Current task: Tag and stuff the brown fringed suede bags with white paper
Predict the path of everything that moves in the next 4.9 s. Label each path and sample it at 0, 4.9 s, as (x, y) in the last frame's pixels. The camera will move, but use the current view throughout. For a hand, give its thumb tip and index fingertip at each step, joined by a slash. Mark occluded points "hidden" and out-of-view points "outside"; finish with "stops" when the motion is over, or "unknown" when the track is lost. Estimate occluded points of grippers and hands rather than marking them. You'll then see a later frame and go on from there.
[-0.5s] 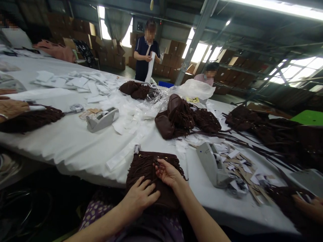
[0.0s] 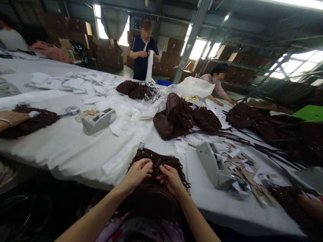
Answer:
brown fringed suede bag: (155, 183) (157, 172)
right hand: (159, 167)/(160, 170) (203, 133)/(200, 130)

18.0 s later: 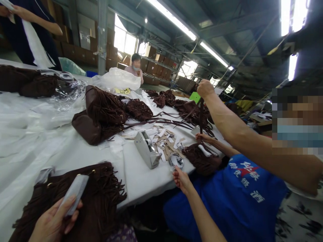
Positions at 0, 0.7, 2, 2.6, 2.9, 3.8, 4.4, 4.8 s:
roll of clear tape: (172, 162) (175, 161) (175, 163) (176, 164) (172, 165) (163, 164) stops
strip of clear tape: hidden hidden hidden hidden hidden hidden (170, 175) (176, 187)

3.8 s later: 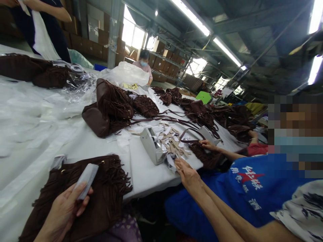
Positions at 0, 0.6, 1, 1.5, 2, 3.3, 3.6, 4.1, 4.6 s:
white wrapping paper sheet: (87, 180) (85, 181) (86, 180) (80, 179) (84, 177) (81, 173) (82, 174) (90, 176) (87, 177)
strip of clear tape: hidden (175, 172) (182, 185) (90, 181) (87, 177) (83, 176) hidden hidden hidden
left hand: (89, 181)/(91, 187) (87, 182)/(90, 187) (87, 182)/(90, 188) (85, 179)/(89, 186) (86, 178)/(89, 183) (76, 171)/(79, 179) (82, 171)/(85, 181) (90, 171)/(93, 166) (80, 179)/(90, 179)
right hand: (179, 169)/(176, 162) (177, 178)/(178, 181) (183, 186)/(183, 189) (93, 183)/(99, 187) (87, 174)/(95, 181) (86, 174)/(97, 184) (100, 170)/(99, 183) (91, 167)/(90, 181) (109, 171)/(104, 158)

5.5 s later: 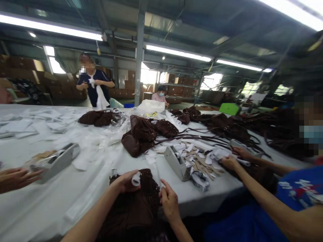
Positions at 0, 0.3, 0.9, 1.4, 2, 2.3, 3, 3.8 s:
brown fringed suede bag: (135, 205) (130, 196) (132, 197) (131, 198) (121, 207) (122, 208) (123, 204) (122, 212)
white wrapping paper sheet: (136, 179) (138, 179) (132, 176) (132, 176) (109, 198) (115, 203) (137, 186) (129, 189)
left hand: (135, 168)/(134, 175) (139, 172)/(140, 173) (112, 174)/(120, 177) (111, 184)/(104, 181) (107, 195)/(102, 182) (104, 199)/(101, 186) (110, 188)/(108, 179) (110, 188)/(107, 182)
right hand: (159, 185)/(157, 178) (157, 196)/(154, 186) (160, 178)/(154, 178) (146, 173)/(153, 168) (139, 192)/(141, 178) (140, 189)/(145, 174) (127, 170)/(127, 166) (134, 210)/(127, 198)

